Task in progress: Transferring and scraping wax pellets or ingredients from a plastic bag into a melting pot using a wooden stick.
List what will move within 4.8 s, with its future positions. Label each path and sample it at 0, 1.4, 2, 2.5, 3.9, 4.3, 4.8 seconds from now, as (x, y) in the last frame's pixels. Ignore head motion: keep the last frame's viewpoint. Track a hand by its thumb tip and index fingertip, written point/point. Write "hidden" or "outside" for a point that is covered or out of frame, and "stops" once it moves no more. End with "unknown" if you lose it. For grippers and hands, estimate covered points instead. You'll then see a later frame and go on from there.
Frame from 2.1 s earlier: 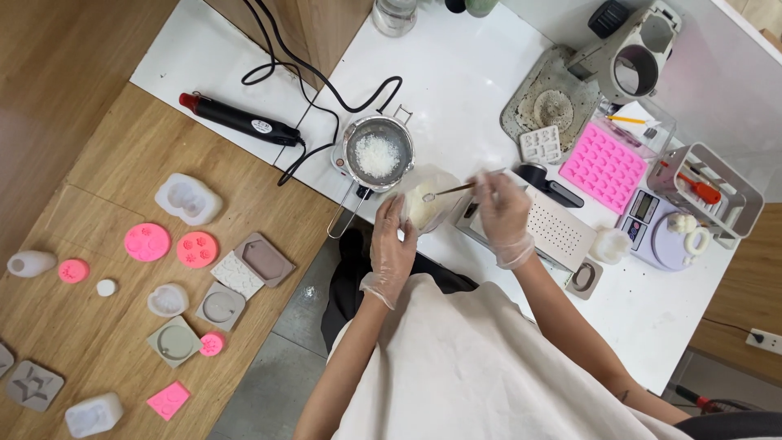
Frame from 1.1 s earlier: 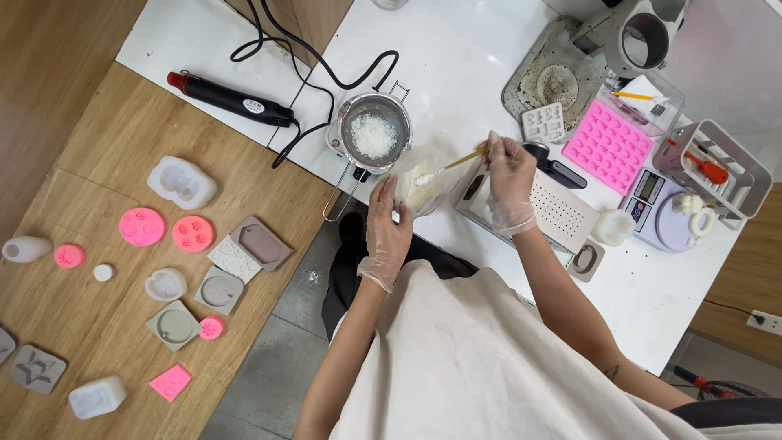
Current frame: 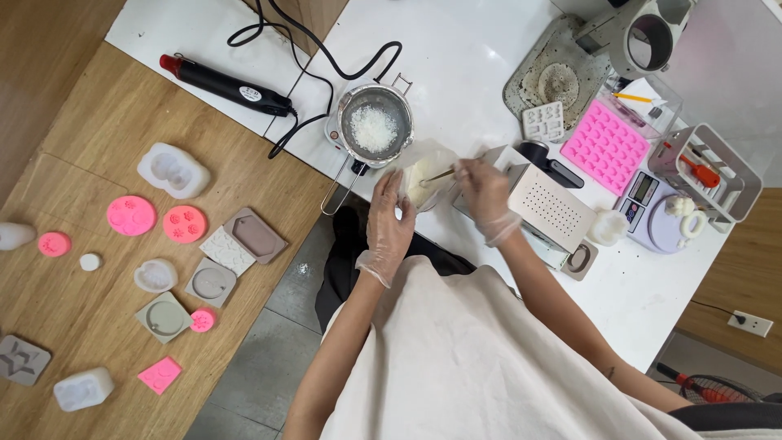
long thin golden-brown spoon: (444, 175) (405, 111) (457, 166) (441, 177) (467, 173) (431, 181) (461, 169)
left hand: (406, 200)/(402, 167) (400, 201)/(395, 171) (402, 198)/(399, 168) (411, 202)/(409, 172) (410, 208)/(407, 176) (416, 210)/(416, 177) (406, 202)/(403, 168)
right hand: (459, 165)/(458, 165) (431, 90)/(426, 98) (487, 144)/(482, 149) (461, 156)/(453, 162) (497, 154)/(489, 162) (448, 164)/(441, 171) (495, 137)/(483, 151)

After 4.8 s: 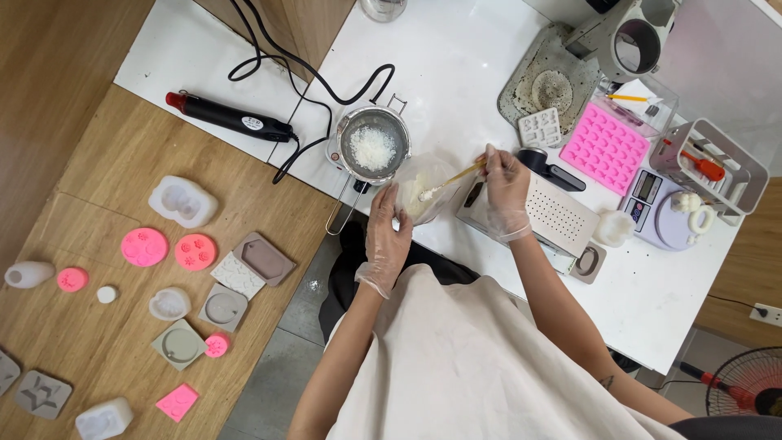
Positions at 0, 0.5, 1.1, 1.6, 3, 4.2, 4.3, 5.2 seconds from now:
clear plastic bag of wax pellets: (423, 188) (429, 195) (424, 195) (407, 183) (430, 188) (420, 184) (422, 184) (412, 189)
long thin golden-brown spoon: (456, 178) (432, 125) (465, 168) (432, 187) (431, 124) (442, 183) (449, 180) (391, 146)
left hand: (402, 213)/(397, 180) (405, 215)/(401, 184) (406, 215)/(402, 183) (419, 221)/(415, 184) (408, 212)/(404, 179) (411, 215)/(406, 179) (410, 213)/(405, 178) (404, 208)/(401, 176)
right hand: (489, 145)/(477, 159) (468, 98)/(458, 106) (502, 146)/(492, 148) (450, 170)/(441, 176) (464, 117)/(457, 121) (475, 157)/(465, 169) (481, 151)/(471, 165) (409, 145)/(408, 147)

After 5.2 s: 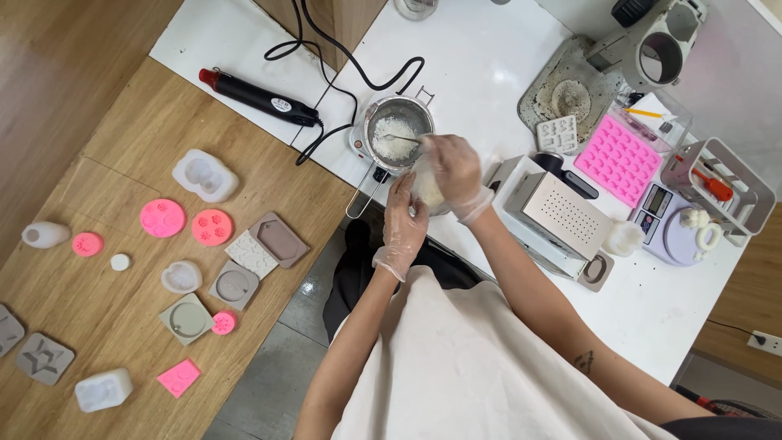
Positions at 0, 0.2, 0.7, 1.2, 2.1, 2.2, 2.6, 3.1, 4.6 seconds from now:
long thin golden-brown spoon: (411, 139) (473, 151) (445, 183) (464, 178) (429, 126) (447, 126) (450, 182) (452, 184) (474, 173)
left hand: (419, 202)/(417, 170) (420, 206)/(417, 174) (437, 217)/(439, 182) (424, 207)/(419, 171) (418, 206)/(413, 172) (418, 206)/(413, 173) (431, 212)/(429, 176) (431, 214)/(430, 177) (424, 208)/(421, 172)
right hand: (429, 139)/(427, 141) (513, 140)/(501, 144) (459, 173)/(451, 179) (501, 151)/(490, 163) (444, 123)/(442, 125) (478, 121)/(470, 125) (467, 175)/(465, 178) (478, 164)/(467, 172) (512, 158)/(505, 161)

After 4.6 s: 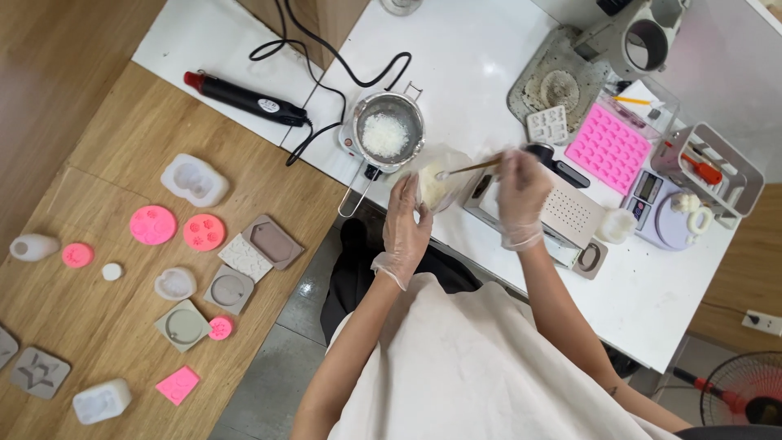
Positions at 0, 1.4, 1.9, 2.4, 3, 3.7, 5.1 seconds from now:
clear plastic bag of wax pellets: (435, 178) (436, 188) (440, 183) (418, 170) (442, 179) (440, 185) (449, 178)
long thin golden-brown spoon: (469, 169) (444, 126) (468, 146) (431, 181) (473, 173) (424, 118) (477, 172)
right hand: (507, 151)/(500, 155) (485, 104)/(474, 111) (506, 137)/(493, 140) (445, 171)/(438, 176) (513, 144)/(501, 158) (434, 121)/(432, 118) (515, 142)/(502, 156)

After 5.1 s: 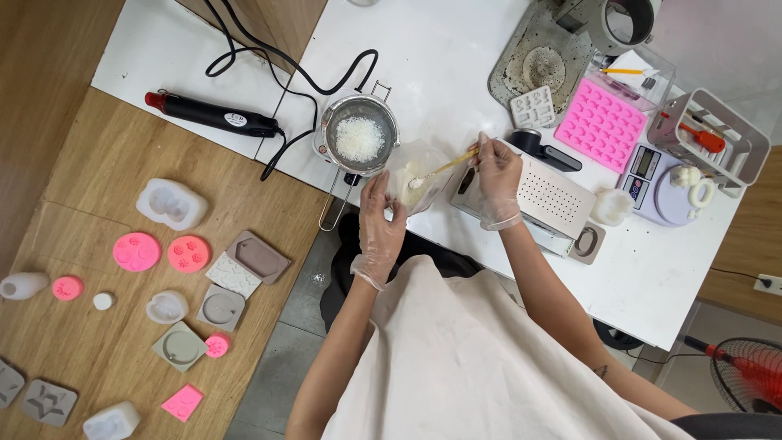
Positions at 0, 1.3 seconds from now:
long thin golden-brown spoon: (446, 167) (429, 175)
left hand: (396, 203)/(388, 169) (412, 208)/(410, 172)
right hand: (482, 133)/(470, 148) (446, 163)/(447, 167)

